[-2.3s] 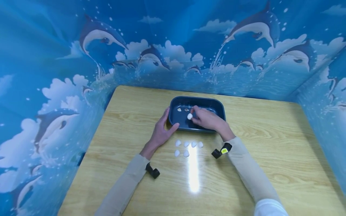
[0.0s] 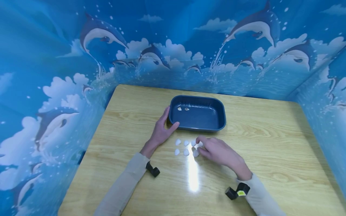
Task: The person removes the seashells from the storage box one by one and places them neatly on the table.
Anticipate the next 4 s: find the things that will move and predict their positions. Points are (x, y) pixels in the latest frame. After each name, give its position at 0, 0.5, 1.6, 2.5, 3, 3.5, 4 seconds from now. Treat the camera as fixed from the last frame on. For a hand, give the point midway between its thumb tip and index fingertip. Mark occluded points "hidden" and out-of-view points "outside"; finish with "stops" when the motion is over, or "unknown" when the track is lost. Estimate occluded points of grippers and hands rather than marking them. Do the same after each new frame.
small white seashell: (180, 109) (180, 109) (180, 109) (183, 114) (185, 115) (187, 116) (189, 118)
right hand: (197, 147) (196, 127) (180, 110) (182, 114) (183, 115) (187, 117) (188, 118)

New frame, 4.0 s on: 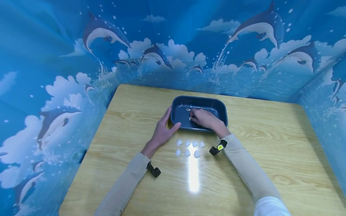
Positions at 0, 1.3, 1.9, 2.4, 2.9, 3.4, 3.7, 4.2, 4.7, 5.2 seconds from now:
small white seashell: (190, 119) (202, 119) (210, 132) (210, 145) stops
small brown and white seashell: (188, 110) (188, 110) (188, 110) (188, 110) (188, 110) (188, 110) (188, 110) (188, 110) (189, 111) (190, 118)
right hand: (190, 118) (202, 119) (210, 131) (211, 145) (211, 145) (206, 135) (203, 121) (194, 116) (189, 114) (189, 119)

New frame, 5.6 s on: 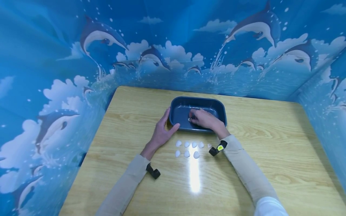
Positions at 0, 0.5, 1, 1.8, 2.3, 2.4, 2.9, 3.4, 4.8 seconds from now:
small brown and white seashell: (190, 119) (190, 119) (191, 119) (194, 118) (186, 113) (186, 113) (185, 117) hidden (188, 121)

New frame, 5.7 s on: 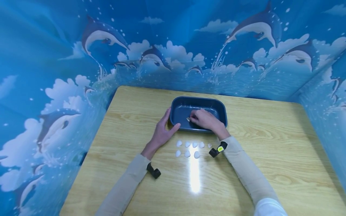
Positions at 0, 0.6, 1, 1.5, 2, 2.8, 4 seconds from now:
small brown and white seashell: (188, 119) (187, 120) (188, 120) (188, 122) (189, 119) (192, 118) (211, 132)
right hand: (189, 119) (188, 121) (187, 121) (188, 122) (188, 120) (192, 118) (211, 132)

